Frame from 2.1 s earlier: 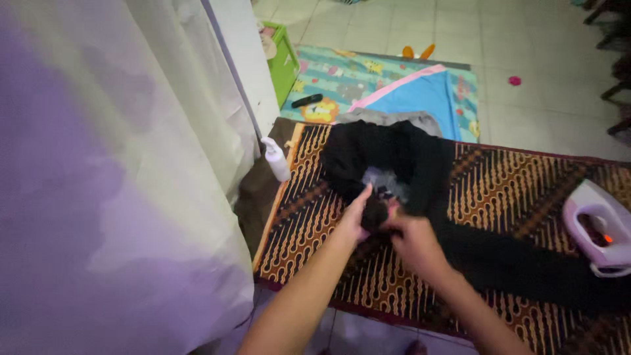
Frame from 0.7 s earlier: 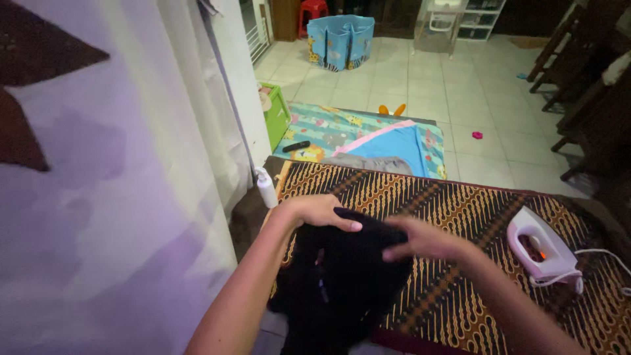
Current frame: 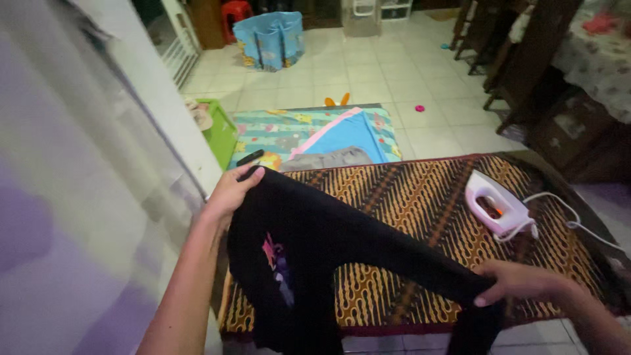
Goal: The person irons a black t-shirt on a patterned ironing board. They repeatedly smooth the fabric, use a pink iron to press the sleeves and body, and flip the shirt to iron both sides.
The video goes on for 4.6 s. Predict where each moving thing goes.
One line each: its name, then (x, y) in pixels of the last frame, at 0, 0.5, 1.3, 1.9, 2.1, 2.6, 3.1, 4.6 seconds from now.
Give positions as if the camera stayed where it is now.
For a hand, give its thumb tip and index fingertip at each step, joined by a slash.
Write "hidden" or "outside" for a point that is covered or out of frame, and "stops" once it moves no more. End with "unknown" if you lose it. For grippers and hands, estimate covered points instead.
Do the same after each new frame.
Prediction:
black long-sleeved shirt: (311, 247) (345, 243) (348, 239) (348, 243) (346, 242) (372, 247) (363, 244) (365, 245)
left hand: (261, 173)/(267, 170) (313, 176)/(304, 172) (371, 259)/(386, 247) (395, 249)/(406, 240) (396, 247)/(396, 241) (400, 224)/(396, 222) (422, 267)/(422, 260) (456, 295)/(463, 294)
right hand: (478, 306)/(472, 286) (509, 267)/(503, 259) (519, 296)/(531, 288) (514, 309)/(531, 313) (524, 307)/(535, 311) (551, 291)/(558, 295) (508, 298)/(513, 286) (529, 323)/(517, 296)

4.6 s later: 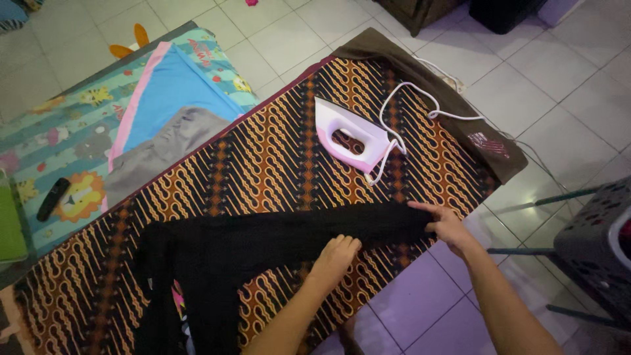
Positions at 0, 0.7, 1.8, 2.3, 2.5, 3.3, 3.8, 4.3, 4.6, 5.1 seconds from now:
black long-sleeved shirt: (237, 252) (237, 251) (259, 254) (254, 251) (242, 250) (242, 254) (241, 248) (253, 246) (269, 245) (265, 240)
pink and white iron: (352, 137) (352, 137) (352, 137) (352, 137) (352, 137) (352, 137) (352, 137) (352, 137) (367, 127) (386, 208)
left hand: (353, 252)/(359, 247) (364, 254)/(381, 238) (283, 205)/(275, 201) (269, 210)/(264, 206) (236, 210)/(234, 209) (214, 223)/(210, 219) (213, 194)/(210, 195) (257, 204)/(250, 202) (280, 199)/(275, 197) (264, 206)/(264, 204)
right hand: (427, 231)/(410, 207) (419, 217)/(411, 184) (366, 210)/(350, 192) (376, 198)/(375, 195) (371, 201)/(362, 193) (323, 221)/(314, 196) (322, 219)/(318, 197) (340, 169)/(329, 152) (372, 146)/(361, 136) (392, 221)/(396, 203)

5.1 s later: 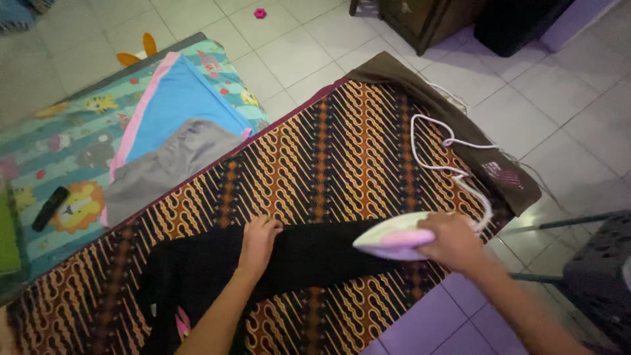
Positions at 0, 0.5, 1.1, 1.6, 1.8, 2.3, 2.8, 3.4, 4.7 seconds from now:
black long-sleeved shirt: (276, 261) (271, 263) (270, 263) (229, 265) (238, 267) (238, 267) (238, 267) (238, 272) (254, 271)
pink and white iron: (409, 237) (398, 237) (398, 239) (376, 228) (378, 247) (363, 257) (355, 240) (382, 239) (370, 245)
left hand: (279, 228)/(280, 226) (278, 230)/(275, 224) (275, 213)/(272, 212) (297, 254)/(292, 248) (288, 291)/(288, 271) (252, 310)/(268, 292) (294, 297)/(303, 280) (293, 233)/(288, 229) (261, 225)/(258, 223)
right hand: (414, 249)/(418, 230) (387, 243)/(405, 229) (392, 247)/(406, 226) (367, 229)/(388, 218) (374, 261)/(383, 236) (360, 271)/(373, 250) (347, 238)/(364, 223) (377, 243)/(394, 227) (384, 255)/(371, 235)

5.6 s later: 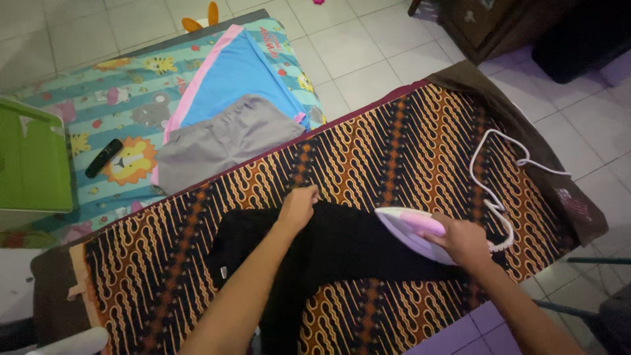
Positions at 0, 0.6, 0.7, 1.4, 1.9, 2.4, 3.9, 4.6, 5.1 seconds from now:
black long-sleeved shirt: (306, 256) (299, 257) (295, 258) (286, 263) (290, 265) (279, 246) (280, 264) stops
pink and white iron: (424, 234) (402, 242) (401, 254) (338, 236) (313, 217) (389, 247) (382, 263) (375, 262) (377, 259)
left hand: (314, 198)/(313, 197) (314, 211)/(302, 203) (299, 226)/(288, 207) (268, 198)/(258, 194) (262, 192)/(259, 192) (314, 280)/(306, 276) (294, 300)/(300, 295) (286, 307)/(296, 295) (285, 305)/(296, 294)
right hand: (420, 237)/(431, 225) (397, 250)/(407, 236) (397, 269)/(400, 251) (331, 243)/(340, 223) (303, 223)/(319, 205) (380, 256)/(391, 235) (377, 280)/(383, 257) (369, 278)/(369, 254) (374, 281)/(376, 260)

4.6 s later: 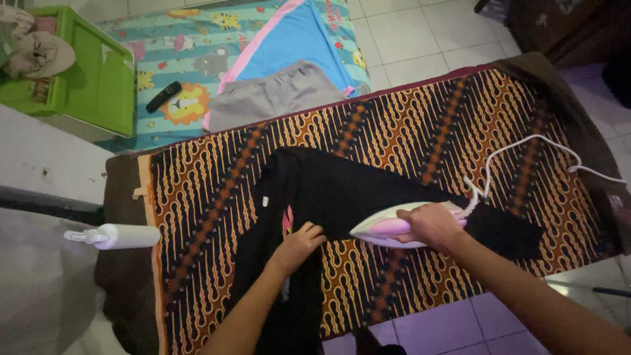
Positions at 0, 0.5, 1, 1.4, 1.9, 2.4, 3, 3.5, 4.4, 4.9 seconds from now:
black long-sleeved shirt: (317, 207) (319, 204) (335, 206) (335, 206) (335, 206) (335, 206) (335, 206) (336, 214) (301, 295) outside
pink and white iron: (402, 227) (404, 224) (359, 178) (393, 196) (479, 234) (451, 223) (502, 202) (531, 165) stops
left hand: (314, 245)/(324, 238) (313, 244)/(324, 237) (322, 244)/(332, 233) (328, 213)/(329, 195) (373, 211)/(372, 184) (351, 226)/(344, 193) (336, 180)/(340, 154) (338, 180)/(340, 172) (384, 236)/(337, 218) outside
right hand: (396, 237)/(400, 217) (400, 241)/(404, 224) (349, 176)/(368, 168) (382, 200)/(401, 191) (474, 242)/(484, 229) (436, 230)/(455, 215) (499, 203)/(516, 193) (504, 179)/(507, 154) (344, 206)/(330, 173) (366, 294)/(358, 268)

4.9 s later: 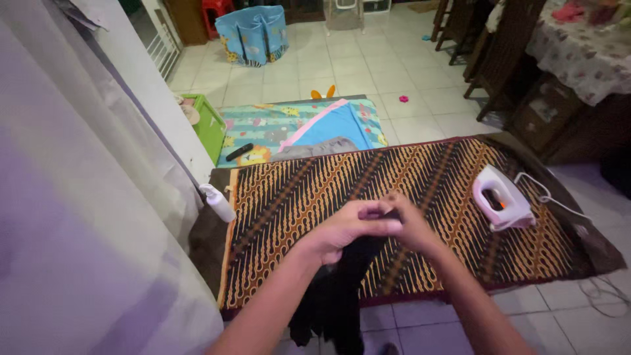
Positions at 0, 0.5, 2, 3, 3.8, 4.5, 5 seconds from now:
black long-sleeved shirt: (337, 286) (446, 342) (414, 217) (416, 220) (411, 236) stops
pink and white iron: (501, 198) (501, 198) (501, 198) (501, 198) (501, 198) (469, 187) (398, 195)
left hand: (390, 226)/(388, 222) (334, 267)/(339, 258) (298, 192)/(289, 189) (387, 220)/(391, 220) (417, 252)/(426, 244) (374, 225)/(372, 210) (322, 202)/(316, 193)
right hand: (374, 221)/(370, 209) (504, 307)/(485, 299) (434, 193)/(437, 192) (441, 207)/(445, 204) (469, 217)/(465, 208) (471, 176)/(480, 181) (399, 195)/(407, 193)

